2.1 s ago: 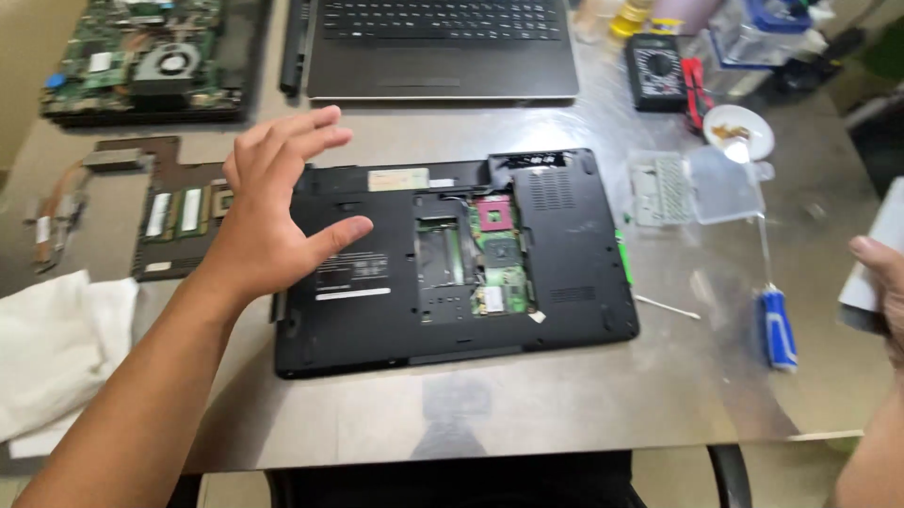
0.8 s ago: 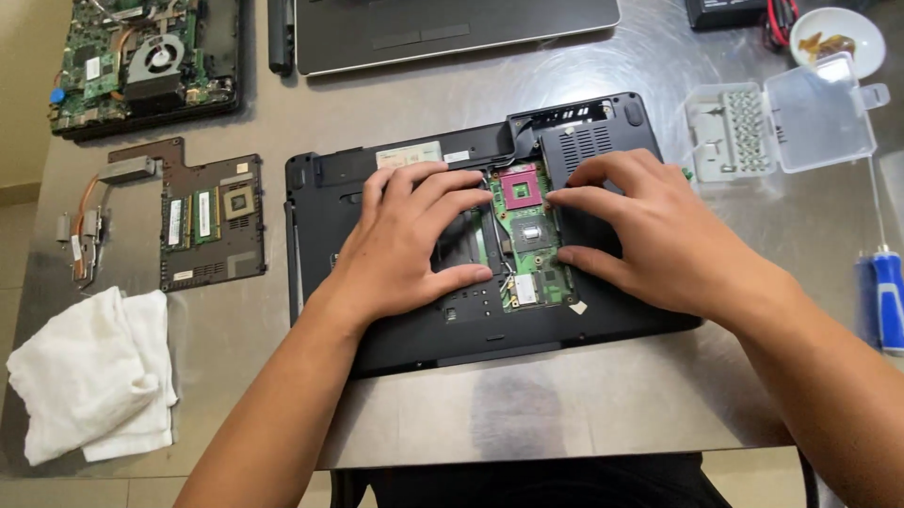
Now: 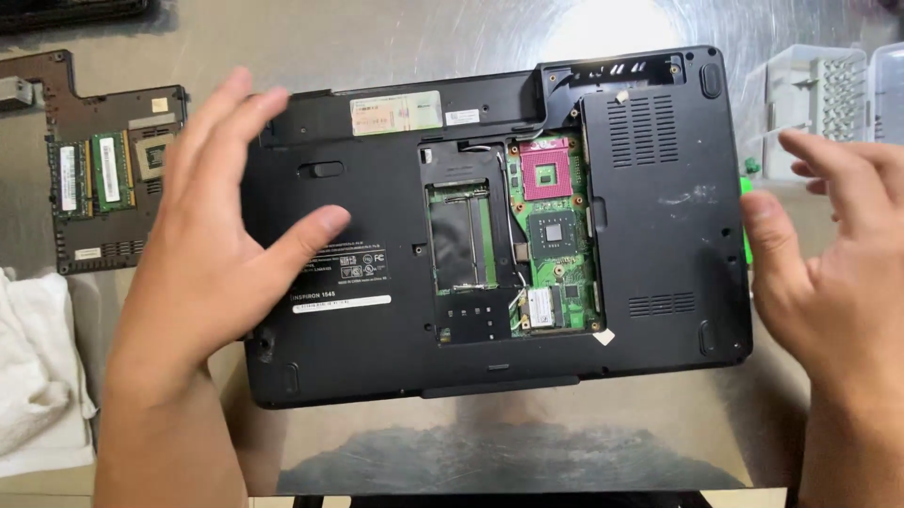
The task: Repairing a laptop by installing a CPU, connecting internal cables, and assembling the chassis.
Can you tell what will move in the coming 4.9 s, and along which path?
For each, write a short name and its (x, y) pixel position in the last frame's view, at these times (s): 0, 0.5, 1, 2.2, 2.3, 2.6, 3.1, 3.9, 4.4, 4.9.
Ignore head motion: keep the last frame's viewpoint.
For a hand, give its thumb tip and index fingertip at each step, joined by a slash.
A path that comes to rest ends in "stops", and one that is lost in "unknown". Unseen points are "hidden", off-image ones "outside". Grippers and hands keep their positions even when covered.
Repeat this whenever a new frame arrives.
black Dell laptop: (494, 229) (491, 231) (490, 207) (485, 233) stops
left hand: (344, 216)/(292, 103) (216, 174)/(186, 106) (137, 155)/(138, 113) (217, 172)/(185, 115) (213, 171)/(189, 115) (220, 173)/(193, 116) (243, 178)/(204, 125) (357, 228)/(335, 165) (316, 249)/(254, 186) (522, 325)/(545, 268)
right hand: (756, 194)/(785, 140) (685, 210)/(705, 160) unknown

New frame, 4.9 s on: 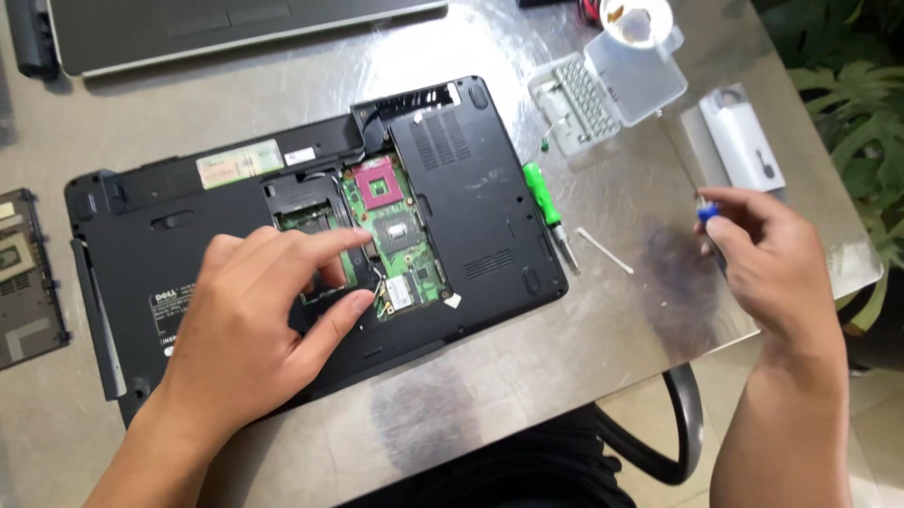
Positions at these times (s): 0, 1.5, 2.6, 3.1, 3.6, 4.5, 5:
green screwdriver: (547, 209) (520, 152) (495, 287) (496, 314) (482, 340) (469, 347) (492, 234)
left hand: (363, 295)/(364, 242) (371, 299)/(360, 292) (368, 302)/(319, 333) (374, 306)/(325, 331) (371, 311)/(326, 333) (368, 309)/(325, 329) (366, 301)/(327, 322)
right hand: (711, 222)/(695, 200) (529, 144)/(527, 89) (511, 295)/(514, 278) (503, 336)/(505, 315) (473, 366)/(495, 338) (461, 356)/(466, 337) (489, 234)/(503, 241)

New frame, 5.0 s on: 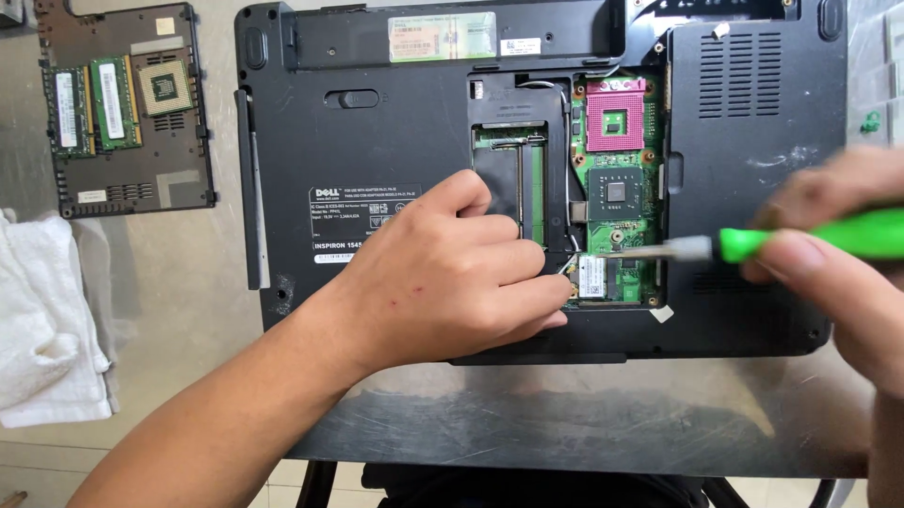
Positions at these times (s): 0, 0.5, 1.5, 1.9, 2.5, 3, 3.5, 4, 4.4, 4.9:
green screwdriver: (763, 244) (727, 260) (701, 338) (688, 344) (683, 339) (750, 232) (844, 215) (882, 227) outside outside
left hand: (573, 289)/(512, 296) (569, 285)/(504, 293) (574, 298)/(519, 293) (573, 296)/(519, 294) (576, 300)/(520, 294) (575, 298)/(550, 283) (524, 233)/(525, 229) (528, 239)/(531, 232) (533, 244)/(535, 225) (531, 246)/(534, 229)
right hand: (766, 245)/(773, 258) (716, 262)/(748, 243) (690, 358)/(717, 323) (668, 356)/(703, 337) (661, 340)/(692, 336) (751, 240)/(756, 208) (850, 225)/(849, 201) (878, 224)/outside (638, 285)/(606, 279) (589, 288)/(582, 290)

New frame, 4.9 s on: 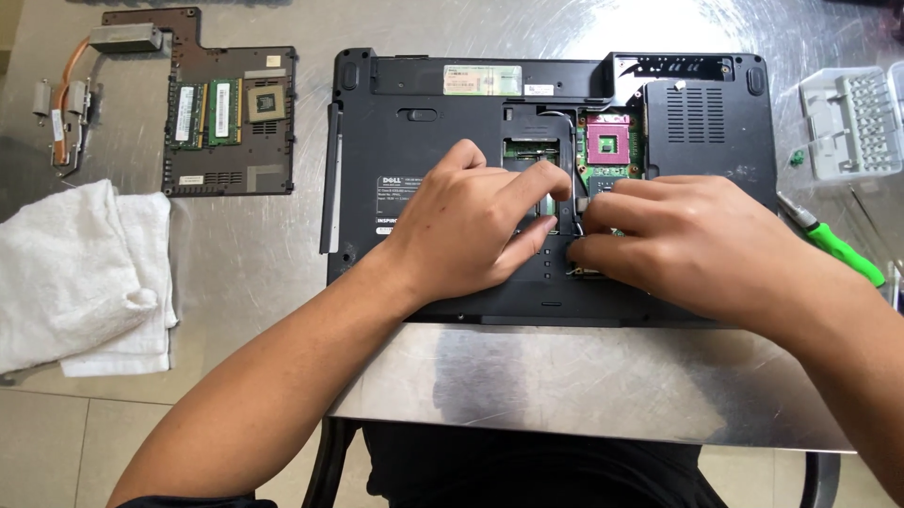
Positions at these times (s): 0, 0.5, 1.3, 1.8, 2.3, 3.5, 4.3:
green screwdriver: (831, 241) (831, 241) (831, 241) (831, 241) (831, 241) (660, 183) (595, 162)
left hand: (550, 214)/(554, 196) (551, 220)/(557, 206) (564, 232)/(565, 228) (554, 226)/(568, 212) (564, 224)/(571, 214) (555, 217)/(566, 199) (555, 218)/(560, 202)
right hand: (593, 251)/(588, 252) (612, 259)/(620, 255) (643, 249)/(649, 252) (627, 229)/(616, 217) (901, 264)/outside (677, 186)/(679, 157) (591, 126)/(588, 133)

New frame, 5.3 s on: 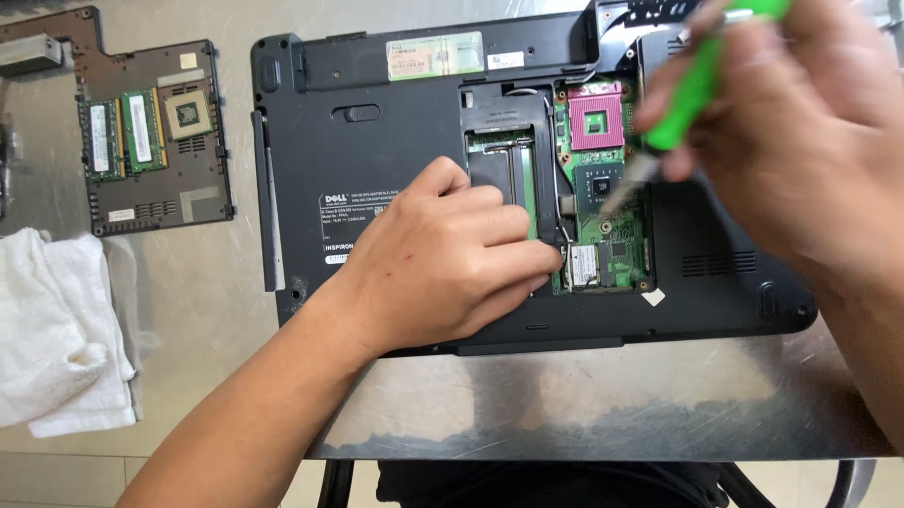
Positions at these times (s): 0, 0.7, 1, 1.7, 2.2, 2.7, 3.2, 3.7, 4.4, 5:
green screwdriver: (681, 110) (602, 273) (624, 271) (604, 272) (599, 281) (611, 282) (619, 297) (616, 282) (689, 246) (713, 213)
black and white antenna wires: (557, 176) (557, 176) (556, 184) (559, 184) (554, 186) (553, 190) (550, 186) (540, 169) (562, 151) (581, 132)
left hand: (541, 262)/(529, 265) (540, 243)/(535, 235) (538, 249)/(533, 238) (537, 250)/(537, 248) (537, 252)/(538, 248) (540, 254)/(541, 237) (539, 261)/(547, 236) (534, 252)/(525, 226) (538, 146)/(551, 68) (523, 88)/(530, 100)
right hand: (741, 34)/(730, 30) (553, 278)/(598, 277) (606, 256)/(609, 268) (589, 268)/(605, 250) (576, 259)/(594, 260) (586, 254)/(601, 250) (590, 238)/(597, 251) (550, 251)/(594, 259) (623, 194)/(657, 207) (645, 158)/(678, 176)

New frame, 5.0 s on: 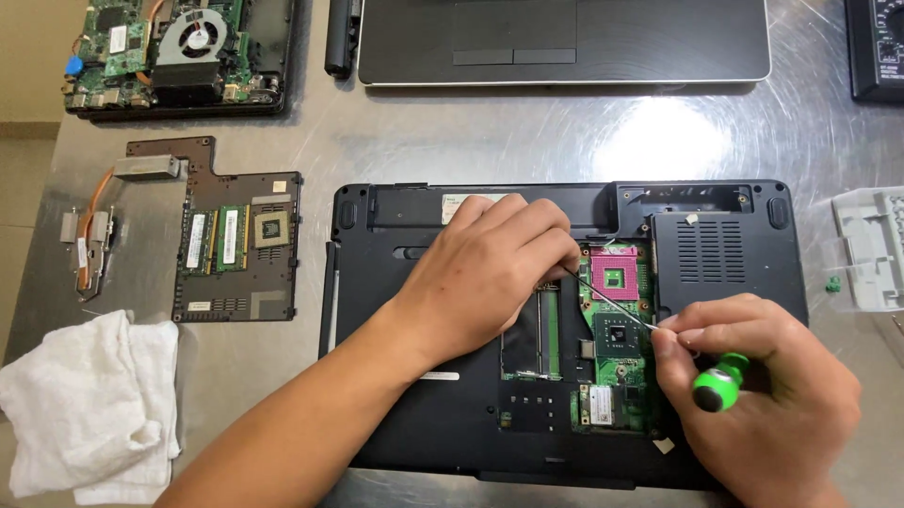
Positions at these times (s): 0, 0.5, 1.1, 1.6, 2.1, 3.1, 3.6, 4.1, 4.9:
black Dell laptop: (562, 325) (562, 325) (562, 325) (562, 325) (562, 325) (562, 325) (562, 325) (562, 325) (567, 351)
green screwdriver: (723, 381) (752, 378) (738, 394) (745, 379) (769, 381) outside outside outside hidden
black and white antenna wires: (607, 299) (622, 288) (637, 277) (623, 269) (623, 273) (637, 269) (596, 320) stops
left hand: (560, 257)/(565, 266) (575, 255)/(582, 233) (578, 219)/(588, 234) (556, 218)/(553, 223) (540, 233)/(569, 228) (553, 232)/(548, 231) (557, 236)/(558, 221) (315, 344)/(306, 290) (302, 440)/(306, 433)
right hand: (662, 327)/(690, 351) (709, 298)/(731, 327) (682, 315)/(717, 329) (692, 305)/(727, 318) (721, 295)/(757, 318) (873, 313)/(888, 246) outside outside (746, 427)/(768, 383)

